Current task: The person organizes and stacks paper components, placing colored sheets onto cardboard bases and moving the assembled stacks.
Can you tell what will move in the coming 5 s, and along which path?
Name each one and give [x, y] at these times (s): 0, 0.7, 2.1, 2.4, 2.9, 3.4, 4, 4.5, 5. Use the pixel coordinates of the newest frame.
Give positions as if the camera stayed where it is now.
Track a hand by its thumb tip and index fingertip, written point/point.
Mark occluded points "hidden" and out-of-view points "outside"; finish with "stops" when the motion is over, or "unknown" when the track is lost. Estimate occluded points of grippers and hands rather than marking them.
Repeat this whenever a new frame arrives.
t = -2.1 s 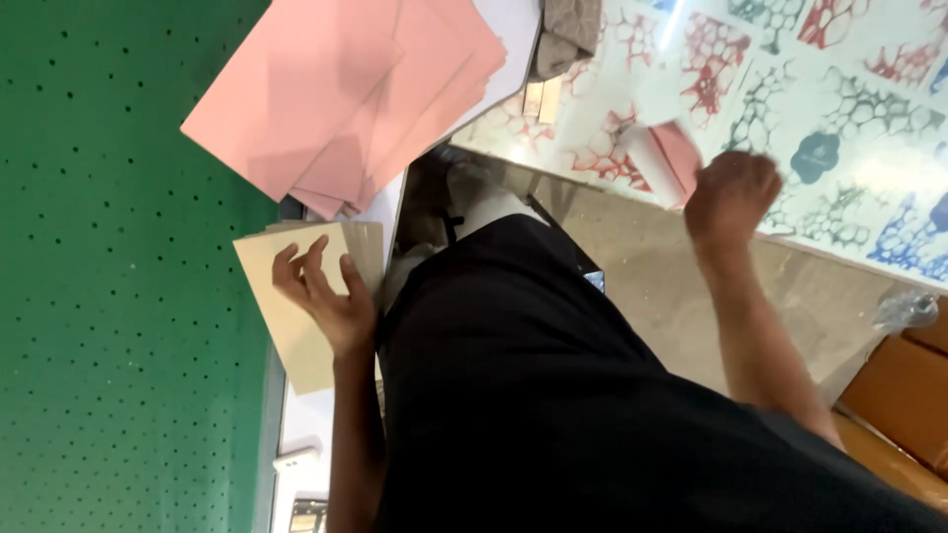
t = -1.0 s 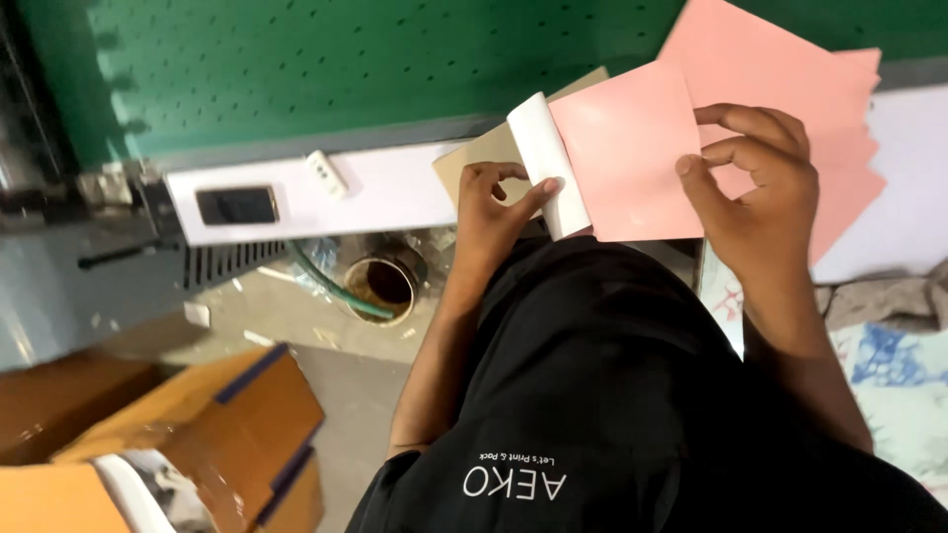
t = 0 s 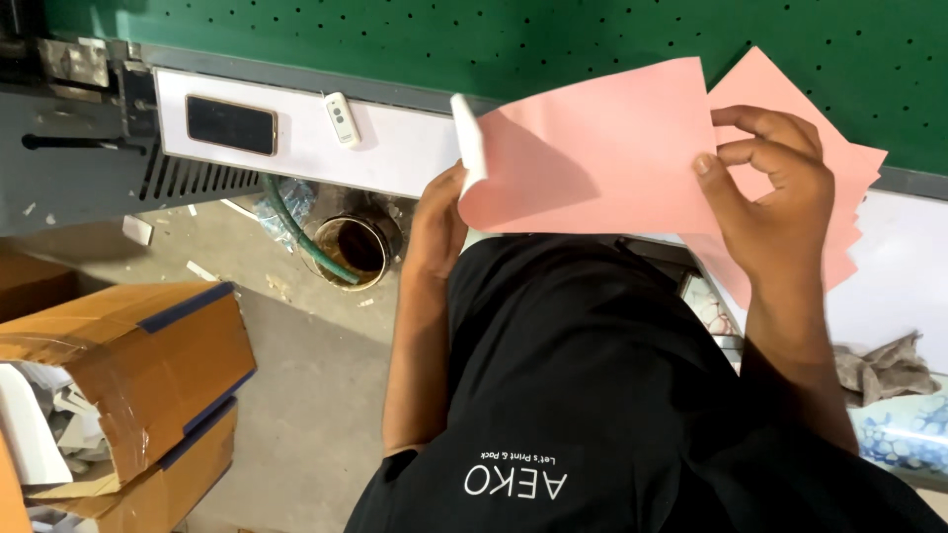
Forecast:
pink paper sheet with white back: [585, 152] [593, 162] [557, 149] [552, 148] [539, 157] [541, 149] [524, 146] [595, 113] [572, 138]
tan cardboard base: [458, 156] [458, 156] [458, 156] [458, 156] [458, 156] [458, 156] [458, 156] [509, 90] [635, 76]
left hand: [460, 175]/[486, 158] [546, 173]/[514, 163] [463, 204]/[454, 198] [457, 204]/[448, 196] [452, 208]/[443, 200] [451, 208]/[439, 201] [445, 193]/[394, 182] [414, 215]/[380, 187] [551, 133]/[515, 90]
right hand: [696, 166]/[709, 172] [678, 173]/[692, 185] [650, 135]/[655, 146] [636, 132]/[648, 138] [635, 141]/[641, 133] [623, 147]/[648, 145] [538, 182]/[546, 143] [554, 131]/[599, 76] [594, 136]/[633, 88]

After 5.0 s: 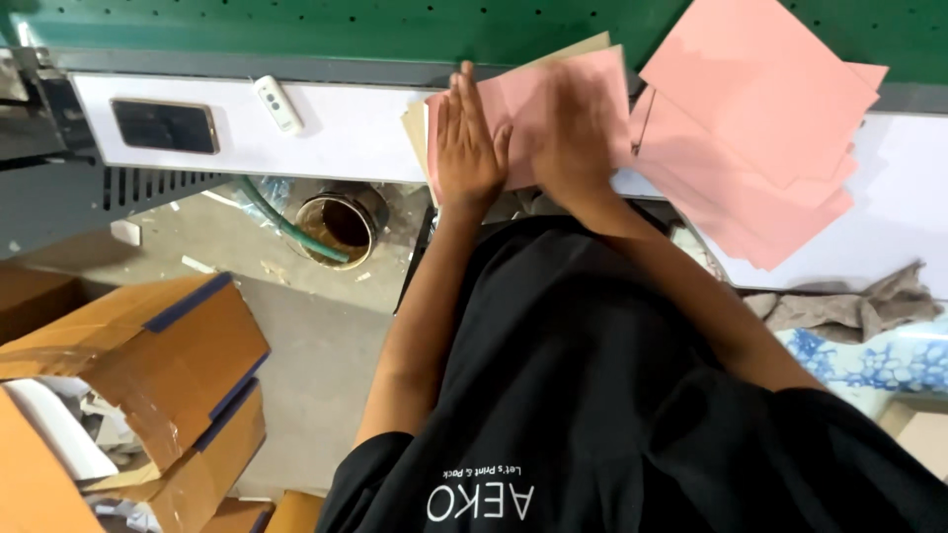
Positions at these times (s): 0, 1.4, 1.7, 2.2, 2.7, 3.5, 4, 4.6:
pink paper sheet with white back: [526, 121] [519, 125] [607, 111] [712, 113] [738, 145] hidden hidden hidden
small stack of pink-covered boards: [755, 126] [755, 126] [755, 126] [755, 126] [739, 153] [844, 137] [829, 116] [726, 147]
left hand: [501, 118]/[457, 75] [440, 130]/[395, 100] [514, 115]/[472, 57] [647, 98]/[643, 6] [642, 92]/[613, 53] [760, 35]/[759, 32] outside/[770, 9] [679, 101]/[631, 68]
right hand: [552, 117]/[586, 63] [597, 96]/[659, 39] [698, 108]/[773, 63] [798, 148]/[858, 157] [855, 137]/[872, 139] outside/[944, 145] outside [791, 168]/[842, 172]

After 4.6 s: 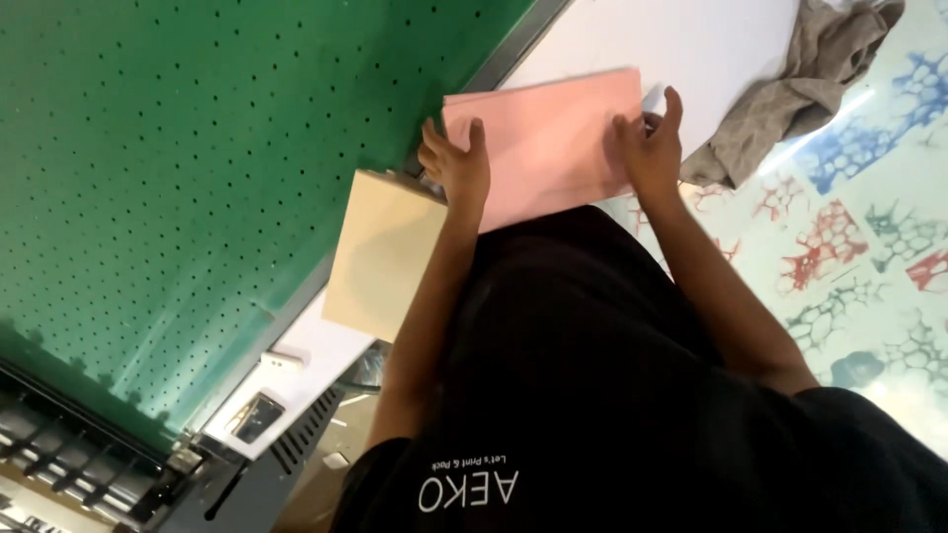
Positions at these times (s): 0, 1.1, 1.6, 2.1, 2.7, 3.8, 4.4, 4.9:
small stack of pink-covered boards: [545, 148] [559, 136] [551, 143] [556, 144] [582, 126] [571, 146] [554, 156] [544, 160]
left hand: [481, 132]/[427, 126] [451, 121]/[434, 84] [438, 118]/[456, 92] [475, 172]/[455, 100] [522, 140]/[452, 93] [581, 144]/[545, 89] [524, 160]/[473, 117] [519, 162]/[466, 123]
right hand: [620, 126]/[677, 96] [679, 98]/[695, 49] [650, 109]/[662, 59] [609, 161]/[658, 58] [634, 96]/[731, 40] [618, 105]/[664, 64] [600, 118]/[633, 82] [571, 122]/[624, 68]

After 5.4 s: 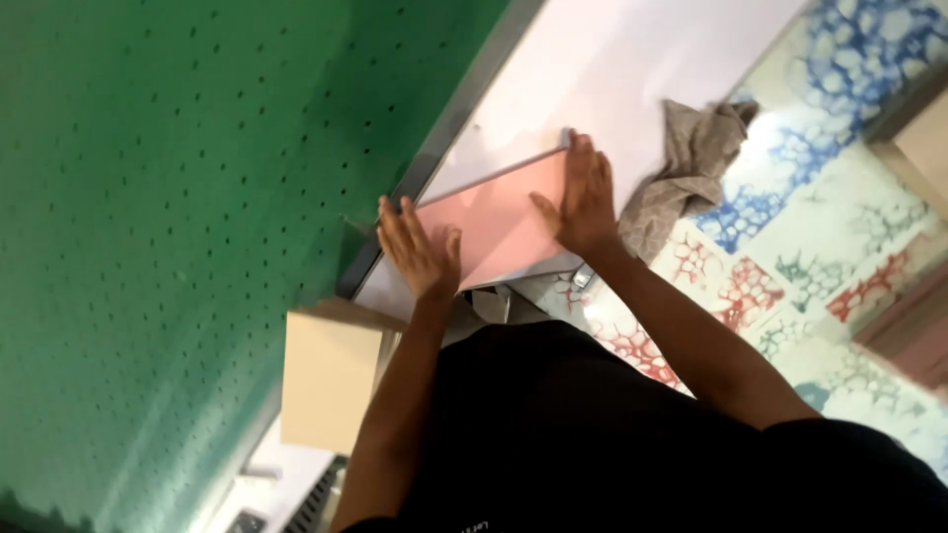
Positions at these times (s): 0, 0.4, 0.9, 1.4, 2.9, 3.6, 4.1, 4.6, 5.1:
small stack of pink-covered boards: [496, 222] [519, 214] [540, 201] [564, 157] stops
stack of brown cardboard pieces: [918, 148] [918, 148] [918, 148] [918, 148] [901, 260] [736, 256] [763, 284] [739, 307] [791, 366]
stack of brown cardboard pieces: hidden hidden hidden hidden outside outside [854, 240] [762, 293] hidden
left hand: [457, 228]/[403, 202] [463, 212]/[434, 181] [479, 213]/[453, 172] [529, 221]/[544, 197] [876, 222]/[827, 186] [707, 243]/[693, 207] [725, 259]/[763, 196] [761, 195]/[750, 189] [757, 306]/[853, 267]
right hand: [537, 196]/[586, 141] [570, 191]/[607, 154] [575, 327]/[606, 303] [544, 322]/[544, 311] [936, 298]/outside outside [873, 246]/outside [710, 320]/[803, 302] [753, 351]/[853, 342]

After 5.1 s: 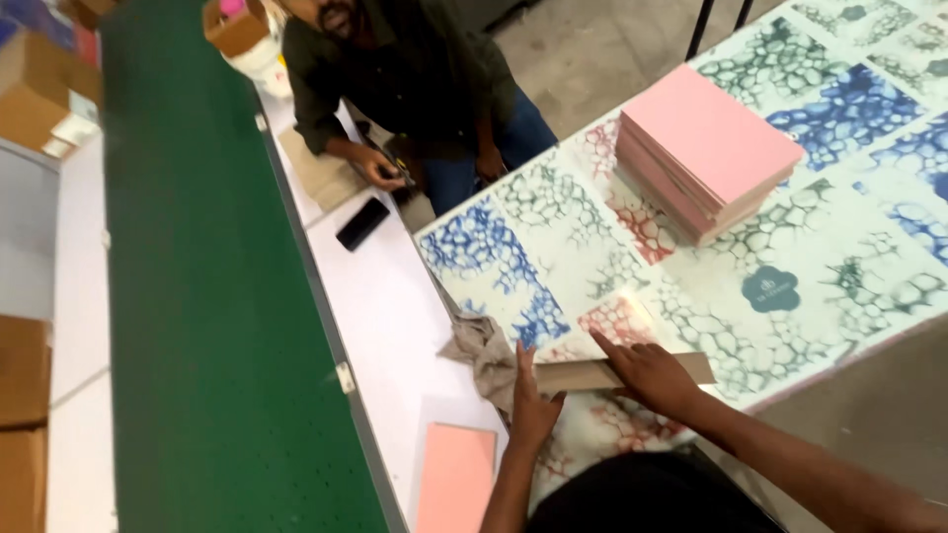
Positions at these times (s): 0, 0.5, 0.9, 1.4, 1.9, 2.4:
stack of brown cardboard pieces: [622, 373] [657, 379] [689, 380] [688, 388] [677, 366] [674, 371]
left hand: [567, 393]/[524, 343] [612, 403]/[589, 350] [633, 402]/[610, 355] [633, 403]/[609, 355] [616, 389]/[575, 338] [614, 397]/[585, 338]
right hand: [613, 399]/[590, 335] [705, 407]/[691, 338] [676, 401]/[660, 350] [739, 402]/[734, 343] [730, 389]/[756, 317] [730, 388]/[752, 315]

